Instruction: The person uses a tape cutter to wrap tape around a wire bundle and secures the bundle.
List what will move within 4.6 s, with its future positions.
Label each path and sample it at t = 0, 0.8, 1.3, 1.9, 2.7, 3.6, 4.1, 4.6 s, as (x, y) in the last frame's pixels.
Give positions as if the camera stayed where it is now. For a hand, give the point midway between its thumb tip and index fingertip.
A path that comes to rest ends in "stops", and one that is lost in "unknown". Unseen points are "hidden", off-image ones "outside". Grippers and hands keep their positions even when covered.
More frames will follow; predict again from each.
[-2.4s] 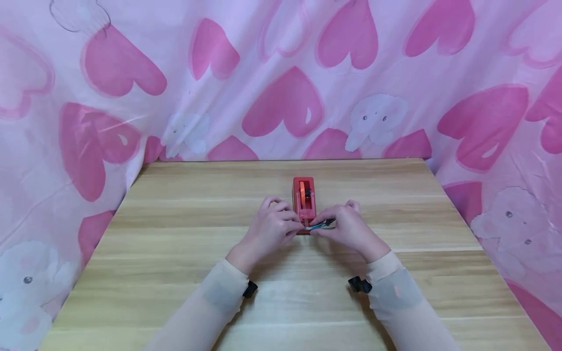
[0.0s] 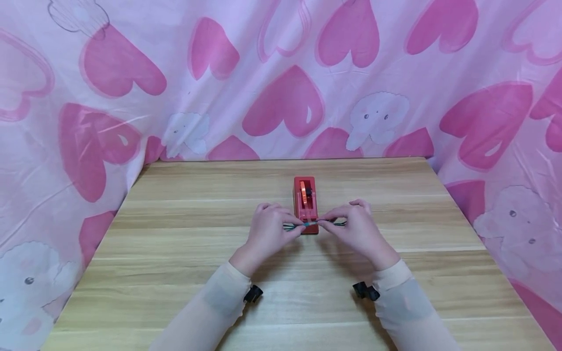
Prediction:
green wire bundle: (311, 223) (310, 225) (311, 225) (311, 227) (310, 227) (308, 231) (304, 232) (298, 233)
left hand: (305, 228) (304, 229) (305, 228) (305, 228) (306, 229) (306, 230) (306, 216) (305, 217)
right hand: (319, 223) (318, 230) (314, 232) (317, 231) (316, 230) (315, 235) (311, 233) (308, 235)

